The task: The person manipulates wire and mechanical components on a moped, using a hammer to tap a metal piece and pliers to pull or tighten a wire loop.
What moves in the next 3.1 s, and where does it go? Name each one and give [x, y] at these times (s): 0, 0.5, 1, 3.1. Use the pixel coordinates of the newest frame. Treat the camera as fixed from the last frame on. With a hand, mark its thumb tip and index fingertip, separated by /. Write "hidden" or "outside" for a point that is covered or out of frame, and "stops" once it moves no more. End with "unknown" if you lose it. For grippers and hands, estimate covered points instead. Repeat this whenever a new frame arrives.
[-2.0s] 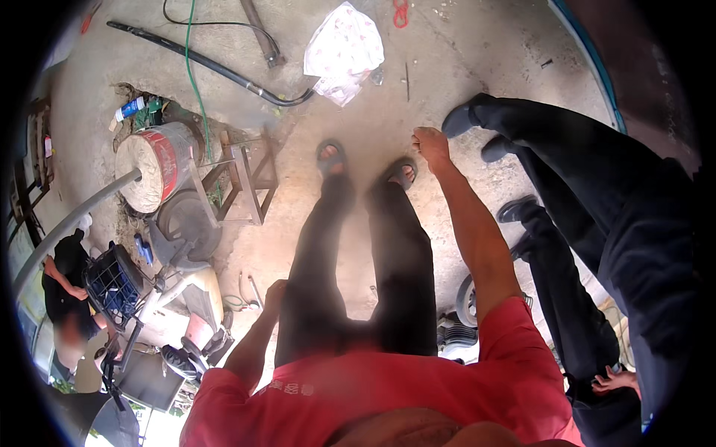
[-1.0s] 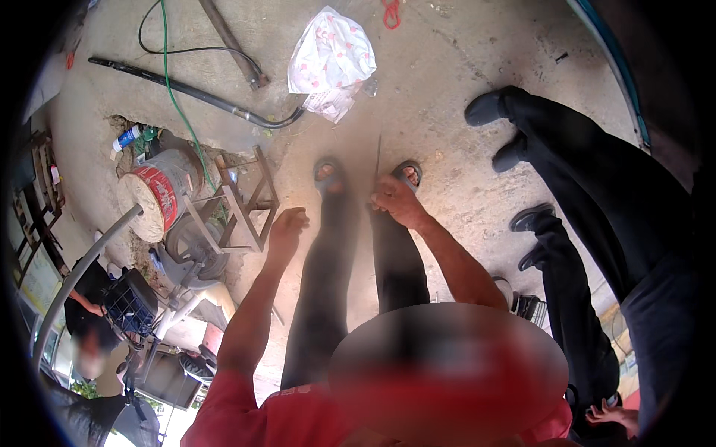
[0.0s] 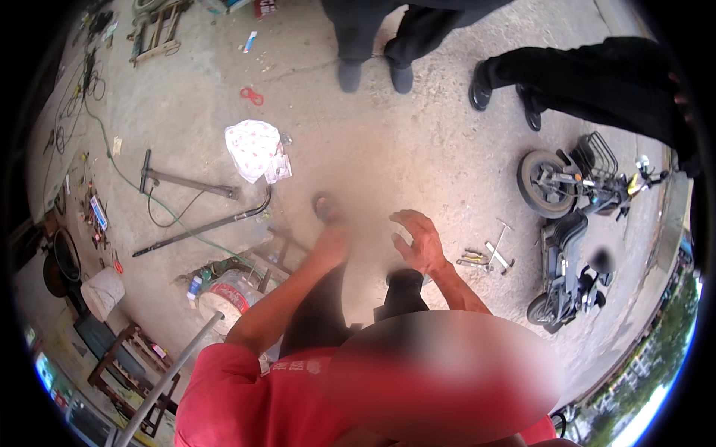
thin steel cable with black sleeve: [398, 270] [445, 282] [519, 289] [537, 289]
left hand: [347, 234]/[349, 231] [458, 311]/[459, 312] [532, 308]/[530, 308] [531, 286]/[527, 284]
right hand: [397, 237]/[395, 218] [477, 304]/[475, 290] [520, 332]/[522, 323] [533, 287]/[529, 286]

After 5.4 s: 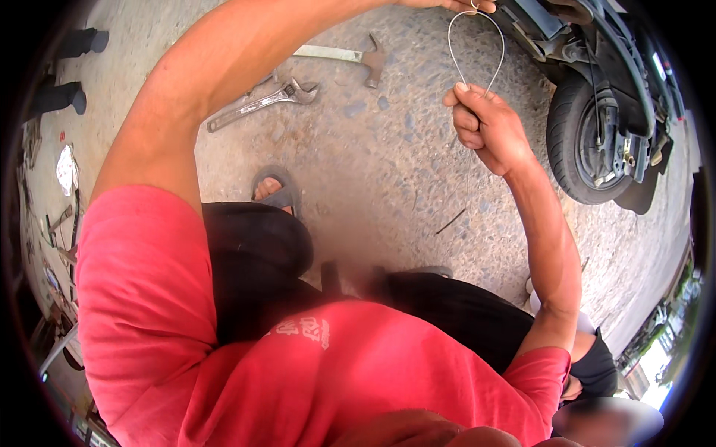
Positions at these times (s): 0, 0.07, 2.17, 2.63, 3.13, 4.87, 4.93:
thin steel cable with black sleeve: [481, 94] [481, 91] [525, 112] [430, 153] [476, 127] [492, 75] [492, 76]
small brass-colored spring: [474, 3] [475, 3] hidden hidden hidden outside outside
left hand: outside outside [494, 74]/[492, 81] [480, 57]/[481, 68] [566, 27]/[558, 64] outside outside
right hand: [462, 90]/[449, 105] [461, 87]/[448, 102] [459, 114]/[459, 77] [447, 106]/[453, 93] [453, 114]/[425, 101] [470, 68]/[468, 81] [471, 69]/[471, 86]

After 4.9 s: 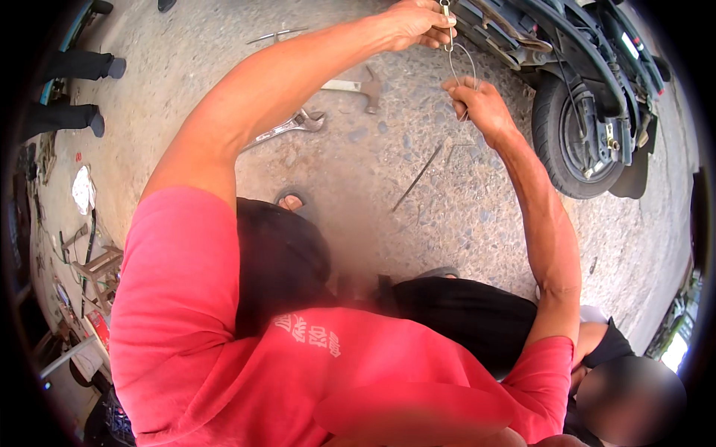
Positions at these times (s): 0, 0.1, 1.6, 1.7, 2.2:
thin steel cable with black sleeve: [470, 89] [470, 90] [478, 75] [478, 75] [476, 90]
left hand: [454, 18]/[455, 23] [451, 19]/[453, 23] [448, 5]/[454, 13] stops
right hand: [450, 85]/[450, 98] [451, 87]/[454, 102] [472, 78]/[474, 81] [472, 78]/[474, 82] [465, 89]/[464, 95]

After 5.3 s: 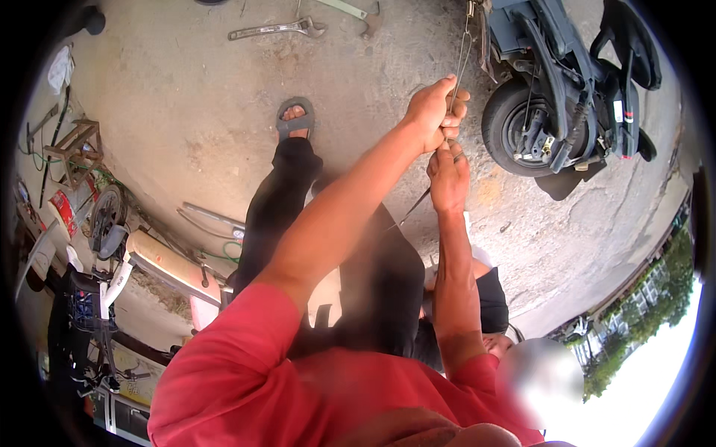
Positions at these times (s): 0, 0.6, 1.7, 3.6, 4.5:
thin steel cable with black sleeve: [452, 112] [471, 111] [469, 116] [469, 151] [472, 168]
small brass-colored spring: [470, 10] [470, 10] [470, 10] [455, 22] [455, 35]
left hand: [447, 80]/[460, 100] [468, 86]/[480, 101] [467, 95]/[476, 103] [461, 104]/[472, 114] [470, 122]/[472, 134]
right hand: [442, 143]/[435, 151] [466, 155]/[458, 155] [467, 156]/[458, 151] [476, 166]/[478, 175] [481, 178]/[475, 181]

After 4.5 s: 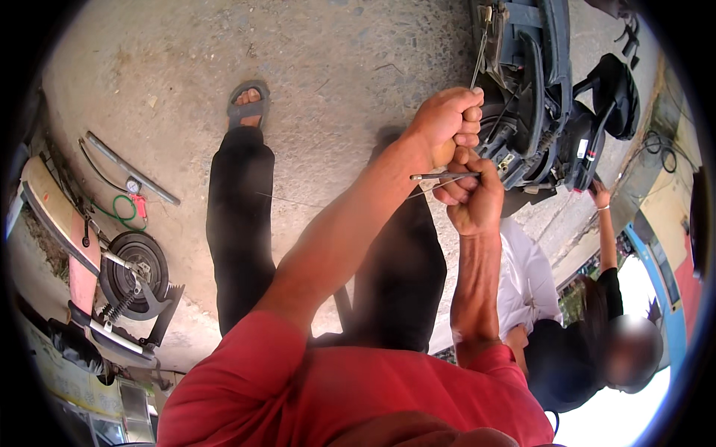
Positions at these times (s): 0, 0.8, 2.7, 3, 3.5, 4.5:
thin steel cable with black sleeve: [464, 140] [464, 147] [465, 162] stops
small brass-colored spring: [488, 15] [505, 26] [503, 44] [500, 47] [500, 46] [501, 53]
left hand: [480, 91]/[476, 105] [477, 102]/[474, 112] [482, 127]/[466, 136] [480, 126]/[464, 138] stops
right hand: [471, 154]/[465, 156] [462, 163]/[460, 166] [465, 177]/[461, 180] stops

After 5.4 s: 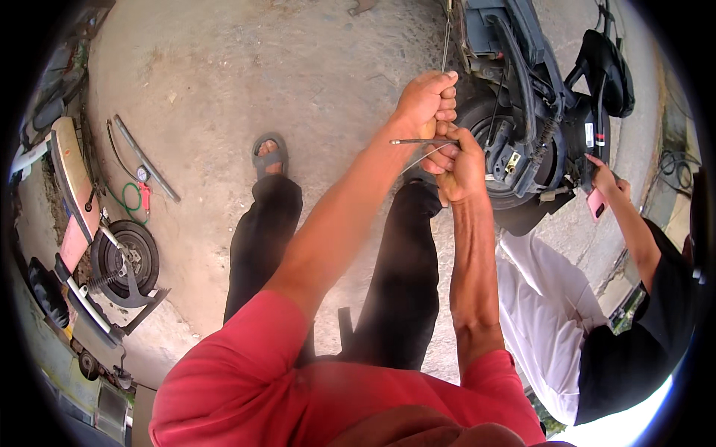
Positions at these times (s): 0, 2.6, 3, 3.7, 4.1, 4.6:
thin steel cable with black sleeve: [441, 114] [433, 123] [419, 123] [408, 120] [421, 119] [435, 122]
metal moped kickstand: [459, 38] [459, 38] [458, 30] [451, 7] [451, 13] [454, 14]
left hand: [455, 72]/[437, 86] [448, 44]/[431, 34] [477, 42]/[478, 51] [450, 17]/[451, 30] [457, 28]/[453, 43] [451, 28]/[451, 46]
right hand: [448, 128]/[444, 132] [429, 137]/[422, 135] [413, 134]/[400, 136] [400, 129]/[388, 129] [411, 131]/[399, 131] [425, 133]/[415, 132]

